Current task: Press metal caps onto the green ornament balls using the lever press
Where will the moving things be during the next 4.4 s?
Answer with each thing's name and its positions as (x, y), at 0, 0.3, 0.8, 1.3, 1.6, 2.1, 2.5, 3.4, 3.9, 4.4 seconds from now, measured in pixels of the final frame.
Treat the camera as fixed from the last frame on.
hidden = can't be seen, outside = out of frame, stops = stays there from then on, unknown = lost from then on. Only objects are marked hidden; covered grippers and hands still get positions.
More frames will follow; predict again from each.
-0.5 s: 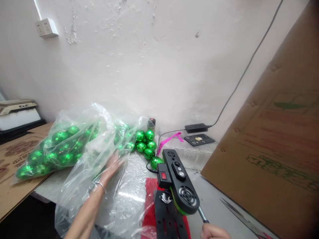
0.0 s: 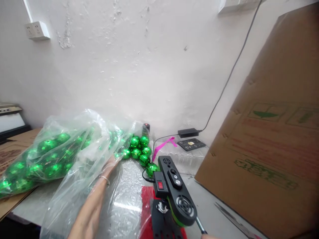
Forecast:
green faceted ornament ball: hidden (122, 175) (154, 226) (163, 234) (169, 236) stops

